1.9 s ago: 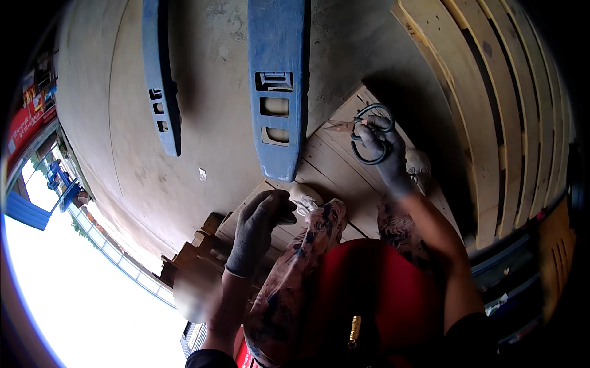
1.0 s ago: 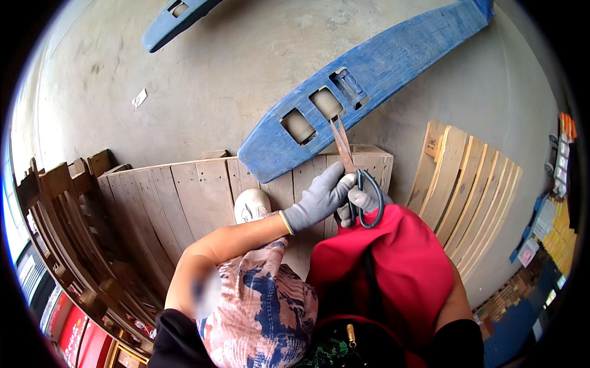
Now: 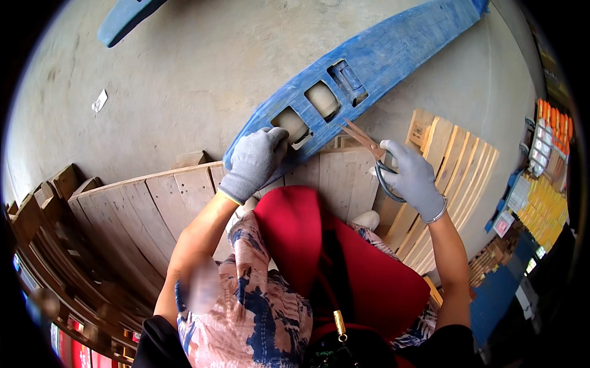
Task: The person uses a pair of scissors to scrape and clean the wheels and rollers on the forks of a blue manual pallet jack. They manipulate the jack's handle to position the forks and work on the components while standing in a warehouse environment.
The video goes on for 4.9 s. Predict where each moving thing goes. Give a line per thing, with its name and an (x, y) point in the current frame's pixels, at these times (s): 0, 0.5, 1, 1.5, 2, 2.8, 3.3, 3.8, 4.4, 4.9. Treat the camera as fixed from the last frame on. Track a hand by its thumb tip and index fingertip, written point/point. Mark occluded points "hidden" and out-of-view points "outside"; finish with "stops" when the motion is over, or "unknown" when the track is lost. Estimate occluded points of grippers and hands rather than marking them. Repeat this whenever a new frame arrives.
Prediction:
rusty scissors with dark green handles: (379, 155) (353, 109) (358, 109) (364, 116) (385, 151) (320, 145) (316, 149) (321, 150) (360, 183) (341, 190)
left hand: (284, 143)/(283, 138) (287, 142)/(284, 137) (291, 142)/(289, 138) (293, 139)/(292, 135) (290, 134)/(290, 127) (271, 100)/(268, 111) (273, 100)/(271, 113) (269, 102)/(265, 107) (286, 133)/(269, 75) (291, 131)/(282, 77)
right hand: (378, 169)/(386, 145) (363, 110)/(366, 99) (370, 113)/(373, 100) (374, 125)/(368, 112) (390, 165)/(382, 155) (300, 134)/(333, 159) (298, 130)/(326, 156) (310, 151)/(326, 166) (358, 189)/(353, 194) (350, 188)/(333, 200)

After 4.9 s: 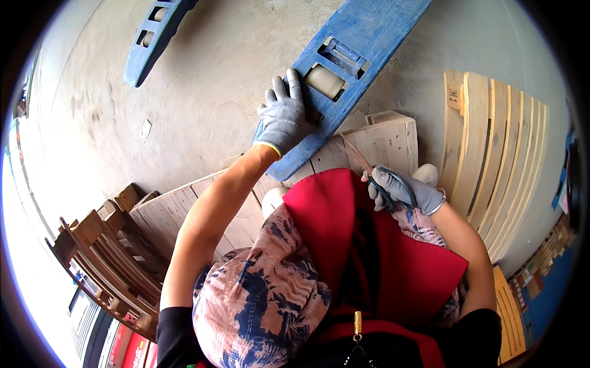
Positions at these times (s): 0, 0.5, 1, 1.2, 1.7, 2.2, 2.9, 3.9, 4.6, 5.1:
rusty scissors with dark green handles: (372, 172) (355, 160) (337, 142) (342, 145) (385, 139) (361, 137) (371, 141) (329, 117) (349, 115) (328, 119)
left hand: (313, 120)/(288, 71) (294, 108)/(275, 94) (293, 104)/(291, 107) (292, 104)/(293, 106) (291, 104)/(289, 105) (289, 105)/(285, 103) (290, 136)/(291, 129) (282, 136)/(283, 129) (258, 97)/(276, 105) (280, 87)/(294, 93)
right hand: (377, 169)/(367, 183) (364, 137)/(345, 173) (331, 106)/(336, 155) (336, 120)/(351, 161) (383, 151)/(393, 133) (357, 150)/(369, 135) (380, 155)/(380, 134) (341, 116)/(343, 106) (362, 111)/(365, 103) (333, 113)/(345, 108)

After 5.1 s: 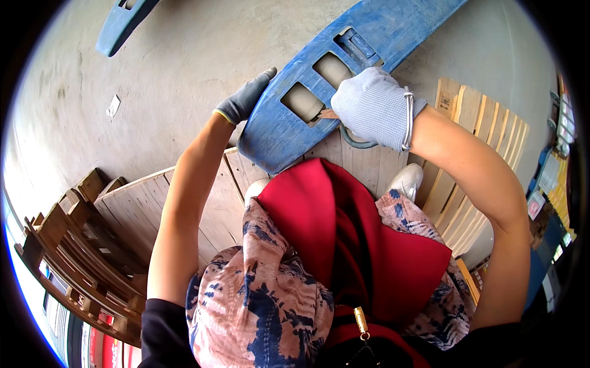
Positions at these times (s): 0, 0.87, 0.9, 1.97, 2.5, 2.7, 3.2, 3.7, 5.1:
rusty scissors with dark green handles: (336, 116) (360, 104) (360, 104) (379, 126) (364, 116) (380, 123) (378, 150) (338, 158) (323, 156)
left hand: (275, 71)/(288, 78) (280, 64)/(297, 74) (278, 64)/(294, 74) (301, 110)/(278, 60) (283, 63)/(300, 77) (284, 68)/(297, 80) (291, 78)/(296, 86) stops
right hand: (343, 110)/(356, 107) (377, 103)/(365, 97) (377, 103)/(364, 97) (399, 122)/(396, 114) (381, 124)/(376, 107) (396, 145)/(398, 120) (374, 172)/(373, 152) (359, 122)/(321, 165) (338, 125)/(306, 158)

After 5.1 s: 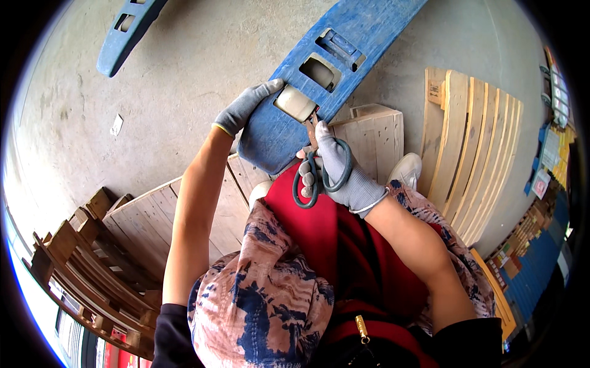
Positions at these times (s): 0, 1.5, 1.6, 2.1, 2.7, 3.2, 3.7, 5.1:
rusty scissors with dark green handles: (317, 150) (360, 119) (356, 114) (354, 112) (339, 110) (333, 102) (370, 104) (363, 116)
right hand: (327, 119)/(302, 155) (372, 124)/(376, 110) (368, 124)/(373, 106) (365, 125)/(372, 104) (352, 111)/(355, 98) (347, 98)/(346, 91) (382, 99)/(377, 91) (374, 118)/(370, 108)

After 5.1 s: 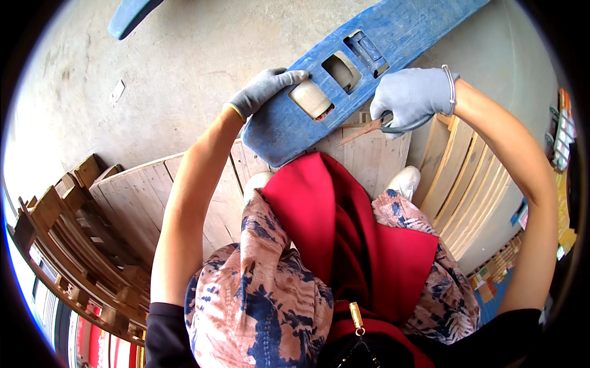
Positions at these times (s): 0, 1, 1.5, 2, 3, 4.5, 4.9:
rusty scissors with dark green handles: (379, 124) (359, 113) (355, 105) (384, 123) (355, 107) (360, 103) (359, 100)
right hand: (390, 128)/(386, 117) (371, 112)/(376, 103) (368, 100)/(362, 97) (396, 123)/(390, 113) (365, 103)/(367, 97) (372, 96)/(374, 92) (373, 94)/(374, 91)

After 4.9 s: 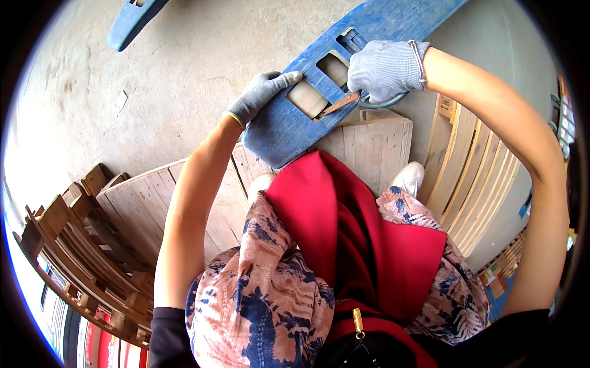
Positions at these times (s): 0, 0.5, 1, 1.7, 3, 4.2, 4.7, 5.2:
rusty scissors with dark green handles: (356, 98) (377, 102) (377, 110) (378, 108) (376, 112) (384, 120) (373, 107) (361, 105)
left hand: (300, 75)/(295, 82) (304, 74)/(296, 81) (311, 112)/(285, 62) (299, 92)/(289, 78) (309, 108)/(288, 62) (292, 64)/(306, 79) stops
right hand: (370, 91)/(370, 88) (384, 100)/(376, 99) (386, 107)/(373, 101) (388, 107)/(387, 100) (389, 107)/(380, 102) (394, 121)/(398, 113) (388, 107)/(393, 99) (372, 99)/(368, 94)

